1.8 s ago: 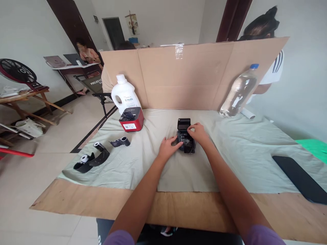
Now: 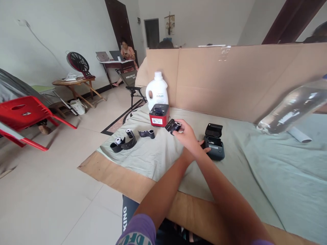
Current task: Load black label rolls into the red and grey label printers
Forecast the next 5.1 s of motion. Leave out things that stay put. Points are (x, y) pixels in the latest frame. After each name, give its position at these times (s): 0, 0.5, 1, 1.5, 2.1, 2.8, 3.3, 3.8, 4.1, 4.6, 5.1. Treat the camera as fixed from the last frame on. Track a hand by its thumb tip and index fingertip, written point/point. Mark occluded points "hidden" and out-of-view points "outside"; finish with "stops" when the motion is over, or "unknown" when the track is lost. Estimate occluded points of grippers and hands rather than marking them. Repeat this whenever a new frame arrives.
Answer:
black label roll with scuffed tail: (174, 126) (165, 134) (170, 129) (170, 129) (168, 133) stops
black label roll: (130, 135) (130, 135) (130, 135) (130, 135) (130, 135) (130, 135) (144, 129) (208, 139) (207, 145) (210, 137) (214, 134)
right hand: (175, 132)/(174, 122) (165, 136)/(165, 131) (168, 131)/(170, 127) (168, 130)/(170, 127) (168, 135)/(169, 130) (138, 130)/(135, 125) (143, 130)/(143, 126) (214, 132)/(211, 133) (214, 139)/(215, 142) (215, 144)/(216, 141) (216, 139)/(218, 135)

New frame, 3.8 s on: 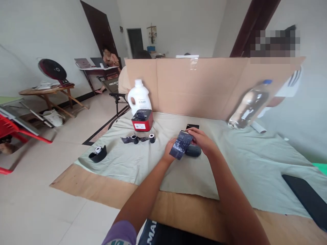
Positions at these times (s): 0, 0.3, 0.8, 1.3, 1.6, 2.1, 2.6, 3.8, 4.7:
black label roll: (185, 138) (186, 143) (188, 136) (192, 133) (193, 133) (195, 134) (190, 138) (191, 148) (194, 152)
right hand: (187, 131)/(186, 132) (190, 138)/(190, 140) (190, 142)/(191, 139) (194, 137)/(195, 134) (194, 137)/(195, 133) (196, 137)/(194, 124) (194, 137)/(189, 133) (195, 132)/(193, 127) (192, 141)/(192, 135)

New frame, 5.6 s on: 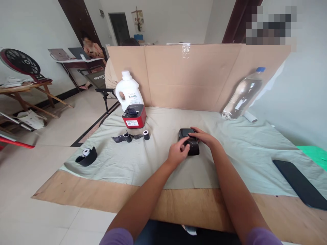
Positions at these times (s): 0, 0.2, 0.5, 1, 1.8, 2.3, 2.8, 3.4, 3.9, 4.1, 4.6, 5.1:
dark grey label printer: (188, 139) (188, 139) (185, 139) (184, 137) (235, 129) stops
red and black label printer: (134, 116) (134, 116) (134, 116) (134, 116) (134, 116) (134, 116) (135, 116) (179, 111) (186, 135) stops
black label roll: (193, 148) (193, 148) (189, 149) (191, 145) (242, 135) (241, 132) stops
left hand: (188, 145)/(189, 138) (182, 140)/(180, 134) (182, 142)/(179, 135) (187, 140)/(180, 133) (242, 129)/(230, 124) (165, 104)/(159, 100) (125, 114)/(129, 117) (171, 112)/(172, 112) (181, 144)/(175, 130) (181, 145)/(176, 131) (181, 145)/(175, 131) (180, 145)/(177, 135)
right hand: (188, 133)/(189, 128) (190, 131)/(191, 129) (188, 130)/(187, 130) (191, 125)/(187, 130) (247, 119)/(239, 124) (214, 115)/(214, 110) unknown

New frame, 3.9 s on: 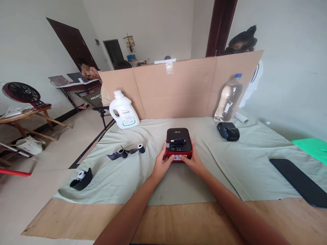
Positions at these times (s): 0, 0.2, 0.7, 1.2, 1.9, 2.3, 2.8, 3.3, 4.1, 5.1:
left hand: (174, 154)/(168, 140) (174, 155)/(169, 142) (174, 155)/(168, 142) (172, 156)/(170, 146) stops
right hand: (179, 155)/(188, 136) (181, 155)/(189, 137) (181, 156)/(191, 138) (181, 157)/(190, 139) (181, 157)/(190, 139) (181, 156)/(190, 139) (181, 156)/(190, 139) (181, 156)/(190, 139) (181, 156)/(191, 137) (179, 143)/(177, 142)

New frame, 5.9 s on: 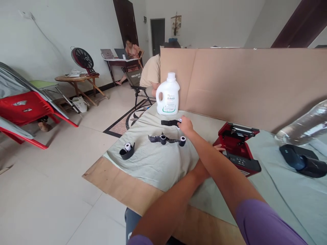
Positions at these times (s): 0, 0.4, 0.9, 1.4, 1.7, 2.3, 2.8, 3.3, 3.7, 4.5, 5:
red and black label printer: (238, 153) (237, 153) (239, 154) (239, 155) (240, 153) (244, 160) stops
black label roll with scuffed tail: (182, 142) (182, 142) (183, 140) (192, 138) (200, 136) (240, 146) (232, 150) (233, 158) (244, 164) (245, 173) (245, 173)
left hand: (226, 164)/(226, 149) (225, 168)/(222, 146) (229, 173)/(222, 147) (230, 172)/(226, 149) (230, 171)/(226, 153) (226, 168)/(224, 150) (221, 168)/(239, 164) (227, 171)/(246, 171) (230, 173)/(250, 174) (230, 171)/(244, 162) (232, 167)/(235, 156)
right hand: (179, 123)/(180, 120) (180, 126)/(182, 122) (184, 144)/(181, 143) unknown

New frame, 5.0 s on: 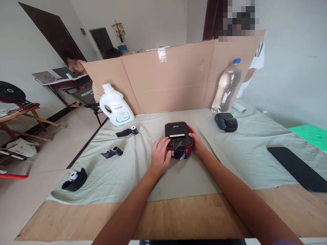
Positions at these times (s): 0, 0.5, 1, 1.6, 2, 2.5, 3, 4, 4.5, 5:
red and black label printer: (178, 139) (178, 139) (179, 139) (178, 139) (179, 138) (179, 138) (179, 138) (176, 138) (117, 122) (115, 128)
black label roll with scuffed tail: (180, 150) (180, 150) (180, 150) (180, 150) (180, 150) (180, 150) (180, 150) (180, 150) (114, 130) (112, 134)
narrow black label roll: (134, 130) (134, 130) (134, 132) (129, 151) (140, 149) (131, 154) (105, 165) (104, 168) stops
left hand: (170, 149)/(172, 139) (139, 132)/(135, 125) (135, 130)/(134, 129) (129, 145)/(127, 152) (142, 147)/(140, 148) (131, 153)/(128, 154) (107, 164)/(104, 163) (166, 133)/(167, 124) (110, 121)/(113, 116) unknown
right hand: (188, 133)/(184, 123) (188, 133)/(185, 124) (188, 132)/(186, 125) (188, 132)/(186, 125) (188, 132)/(186, 125) (188, 132)/(186, 125) (188, 132)/(186, 126) (182, 151)/(183, 133) (118, 130)/(123, 111) (134, 140)/(135, 129)

